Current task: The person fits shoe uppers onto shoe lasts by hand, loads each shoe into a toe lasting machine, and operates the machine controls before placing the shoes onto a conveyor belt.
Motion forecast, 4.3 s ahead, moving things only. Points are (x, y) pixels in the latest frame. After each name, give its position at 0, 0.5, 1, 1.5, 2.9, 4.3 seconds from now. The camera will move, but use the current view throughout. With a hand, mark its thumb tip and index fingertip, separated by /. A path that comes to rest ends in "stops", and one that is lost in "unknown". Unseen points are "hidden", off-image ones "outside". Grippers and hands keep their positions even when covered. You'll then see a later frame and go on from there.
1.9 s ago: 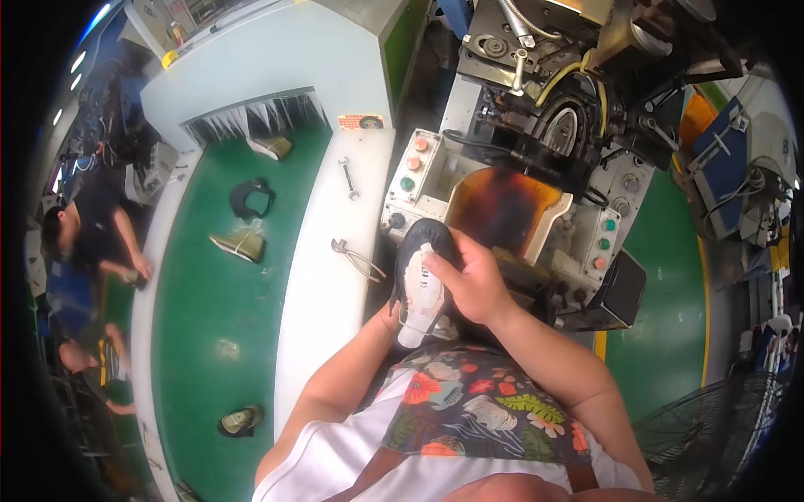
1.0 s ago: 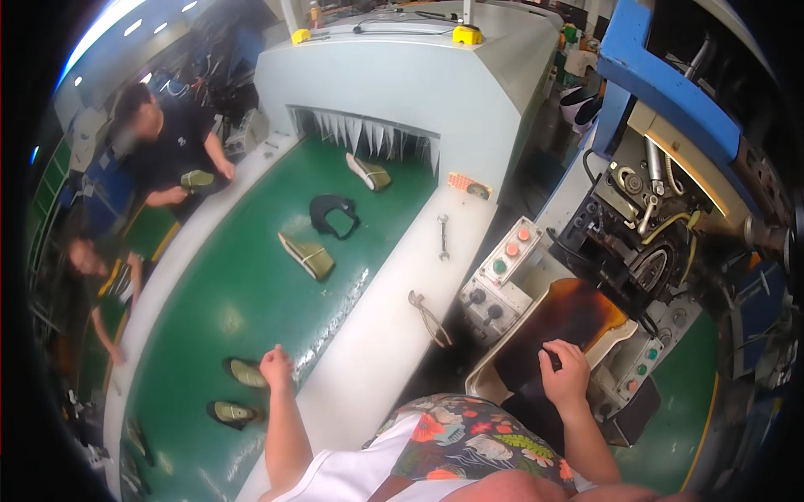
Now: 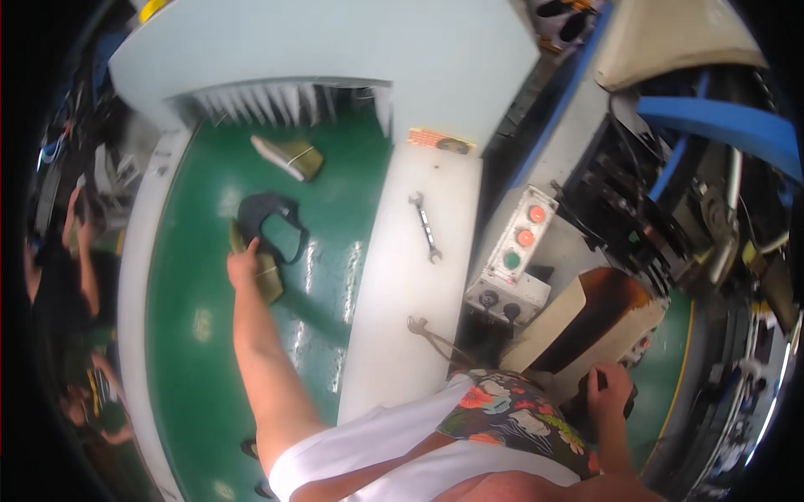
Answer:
olive green shoe last: (261, 270) (290, 294) (443, 419) (534, 452) outside (594, 476)
black shoe upper: (270, 223) (296, 238) (403, 345) (567, 387) (544, 454) (544, 450)
left hand: (257, 238)/(233, 253) (278, 257)/(263, 272) (363, 327)/(377, 320) (468, 368)/(469, 364) (439, 485)/(405, 452) (428, 395)/(430, 384)
right hand: (597, 370)/(600, 368) (588, 364)/(591, 361) (567, 363)/(574, 347) (510, 426)/(513, 394) (520, 446)/(522, 428) (559, 397)/(546, 401)

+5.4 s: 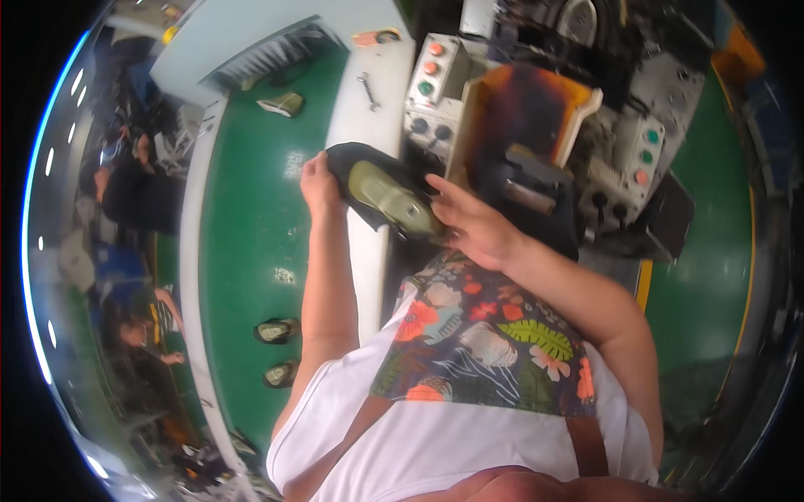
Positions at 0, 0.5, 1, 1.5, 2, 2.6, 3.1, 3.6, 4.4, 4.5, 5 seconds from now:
olive green shoe last: (392, 201) (478, 226) (585, 262) (586, 268) (516, 245) (556, 146) (556, 88) (568, 95) (576, 78) (572, 77) (568, 79)
black shoe upper: (367, 182) (462, 158) (596, 227) (589, 192) (539, 173) (571, 91) (567, 56) (579, 46) (588, 29) stops
left hand: (320, 152)/(327, 152) (436, 91)/(435, 96) (608, 181)/(616, 139) (605, 112)/(608, 125) (555, 117)/(556, 120) (540, 66)/(557, 88) (554, 36)/(550, 53) (563, 41)/(554, 48) (567, 19)/(570, 31) (566, 20)/(569, 31) (558, 31)/(562, 45)
right hand: (437, 203)/(426, 184) (473, 156)/(466, 127) (598, 164)/(567, 131) (630, 207)/(593, 145) (539, 208)/(552, 165) (599, 88)/(578, 89) (593, 42)/(579, 49) (603, 43)/(585, 54) (608, 31)/(587, 42) (606, 30)/(587, 43) (609, 46)/(588, 62)

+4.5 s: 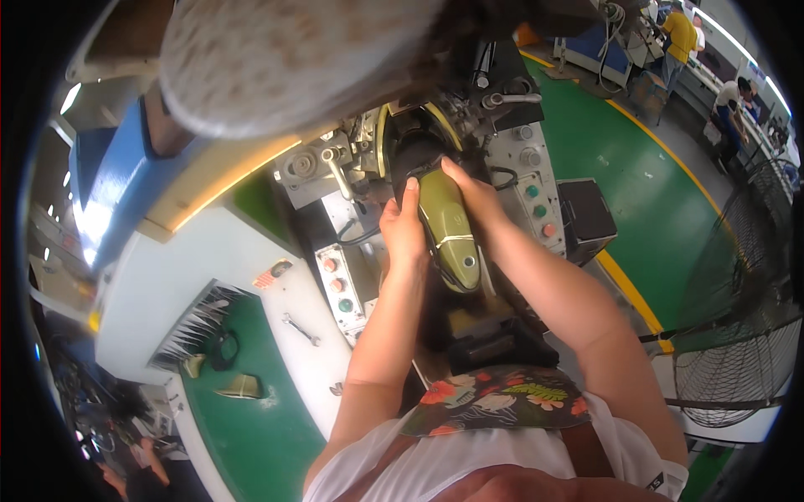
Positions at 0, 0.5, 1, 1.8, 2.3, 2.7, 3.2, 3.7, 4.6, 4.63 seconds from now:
olive green shoe last: (448, 226) (456, 223) (453, 224) (451, 224) (451, 224) (444, 221) (450, 227) (449, 221) (461, 211) (461, 211)
left hand: (410, 181)/(418, 186) (410, 193)/(420, 200) (400, 207)/(414, 205) (402, 212)/(414, 211) (400, 210)/(413, 210) (395, 209)/(411, 211) (400, 212)/(419, 205) (391, 223)/(404, 227) (357, 303)/(316, 298) (361, 311)/(319, 309)
right hand: (445, 161)/(436, 180) (455, 171)/(447, 194) (460, 178)/(448, 198) (464, 191)/(455, 194) (461, 187)/(455, 192) (457, 183)/(448, 194) (462, 194)/(454, 205) (465, 197)/(457, 200) (509, 256)/(506, 254) (510, 256)/(507, 254)

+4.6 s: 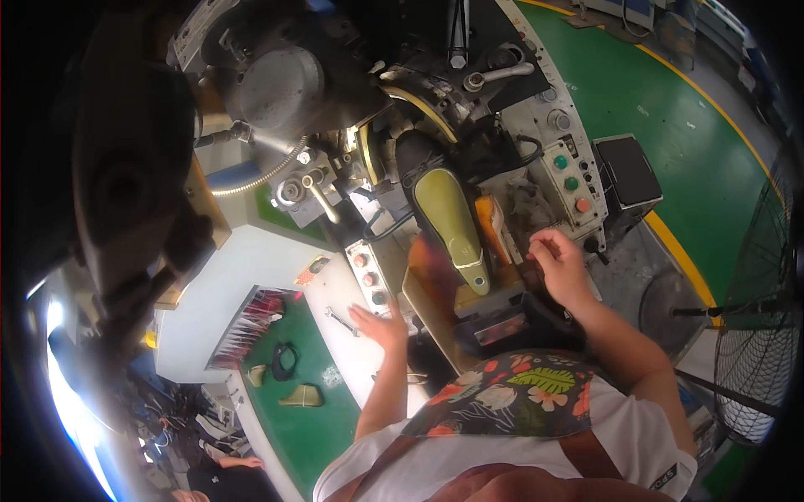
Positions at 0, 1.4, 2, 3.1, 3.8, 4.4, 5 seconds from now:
black shoe upper: (428, 167) (428, 167) (428, 167) (428, 167) (428, 167) (428, 167) (413, 179)
left hand: (396, 302)/(355, 303) (428, 296)/(411, 287) (430, 295)/(414, 290) (430, 283)/(414, 274) (416, 287)/(406, 285) (439, 237)/(390, 223) (497, 246)/(404, 218)
right hand: (532, 244)/(531, 242) (544, 190)/(559, 153) (527, 212)/(526, 200) (516, 238)/(523, 234) (504, 257)/(513, 251) (509, 288)/(512, 276) (519, 296)/(520, 287)

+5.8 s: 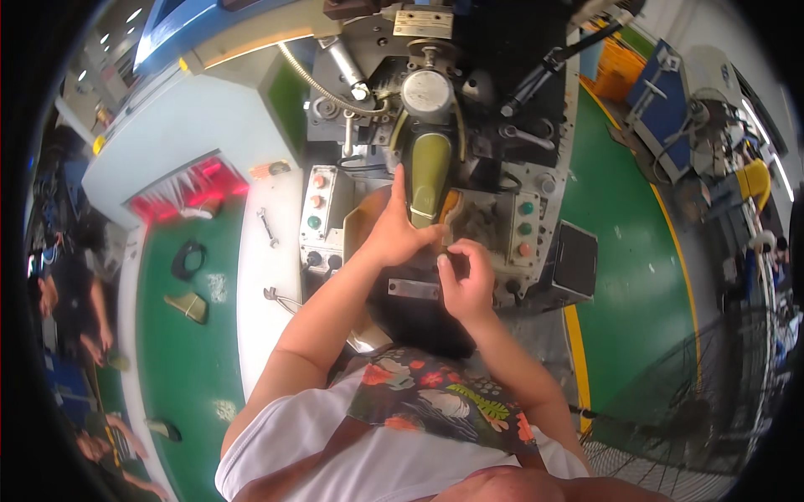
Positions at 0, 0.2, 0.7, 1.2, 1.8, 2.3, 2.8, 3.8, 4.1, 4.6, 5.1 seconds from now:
olive green shoe last: (428, 176) (425, 178) (378, 272) (338, 330) (271, 373) (227, 447) stops
black shoe upper: (430, 138) (429, 139) (407, 248) (335, 299) (258, 350) (224, 451) stops
left hand: (442, 231)/(395, 169) (434, 231)/(396, 172) (361, 283)/(396, 259) (332, 309)/(351, 298) (250, 383)/(267, 377) (244, 380)/(253, 382) (244, 303)/(237, 308) (242, 302)/(239, 309) (241, 302)/(239, 310) (240, 304)/(240, 311) (220, 275)/(211, 277)
right hand: (443, 258)/(454, 251) (442, 267)/(452, 260) (479, 252)/(453, 238) (358, 289)/(331, 286) (345, 278)/(341, 253) (361, 269)/(363, 256) (386, 268)/(384, 273) outside/(378, 482) (383, 492)/(367, 438) (358, 427)/(346, 360) (319, 292)/(321, 290)

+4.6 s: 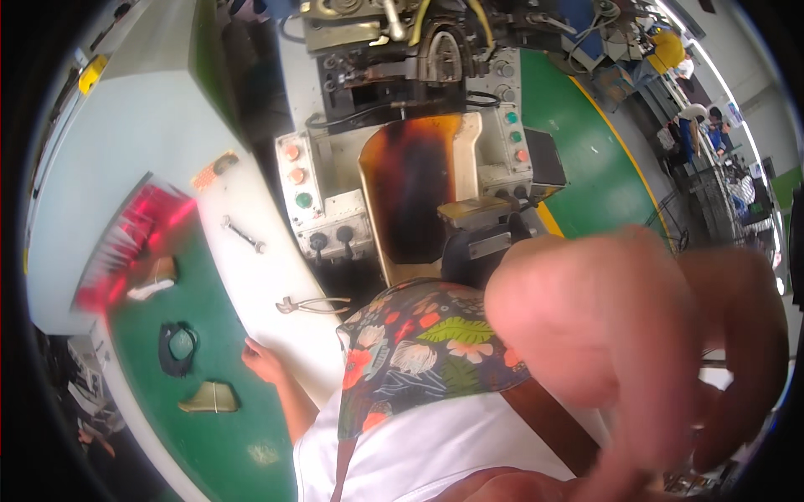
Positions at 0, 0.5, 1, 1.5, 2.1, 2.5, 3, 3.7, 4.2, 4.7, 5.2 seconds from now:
olive green shoe last: (210, 399) (210, 399) (210, 399) (210, 399) (222, 407) (229, 340) (330, 375) (343, 366) (412, 319) (421, 291) (405, 301)
black shoe upper: (177, 348) (177, 348) (196, 323) (279, 324) hidden hidden hidden (443, 330) (376, 348) (378, 308) (364, 311)
left hand: (248, 343)/(250, 352) (205, 326)/(197, 334) (219, 306)/(211, 303) (241, 357)/(227, 360) (212, 402)/(215, 402) (219, 352)/(224, 327) (280, 347)/(229, 271) (254, 371)/(226, 356) (262, 366)/(247, 336) (292, 321)/(279, 290) (281, 310)/(270, 303)
right hand: (660, 313)/(634, 256) (362, 270)/(361, 269) (341, 275)/(337, 264) (337, 325)/(310, 316) (325, 296)/(304, 295) (333, 359)/(294, 312) (388, 340)/(361, 301) (430, 332)/(416, 305) (434, 259)/(421, 286) (433, 251)/(408, 265) (434, 264)/(405, 269)

